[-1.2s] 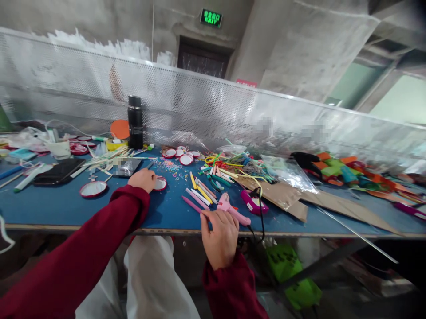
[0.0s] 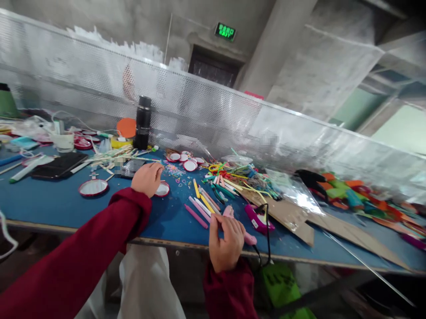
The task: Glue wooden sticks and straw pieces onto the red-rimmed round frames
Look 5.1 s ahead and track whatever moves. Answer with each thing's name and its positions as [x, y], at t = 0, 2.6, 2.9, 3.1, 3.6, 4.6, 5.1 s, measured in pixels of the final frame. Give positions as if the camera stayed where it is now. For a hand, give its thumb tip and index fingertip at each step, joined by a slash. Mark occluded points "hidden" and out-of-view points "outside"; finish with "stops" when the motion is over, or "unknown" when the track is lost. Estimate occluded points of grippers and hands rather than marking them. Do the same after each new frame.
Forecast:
thin wooden stick: [147, 159] [147, 159] [147, 159] [141, 170] [171, 171] [173, 171] [175, 175]
red-rimmed round frame: [160, 188] [165, 196] [164, 203] stops
left hand: [160, 169]/[164, 170] [166, 187]/[174, 191] [177, 193]/[175, 197] [174, 178]/[173, 178] [172, 171]/[168, 174] [168, 171]/[170, 170] [172, 176]/[168, 177]

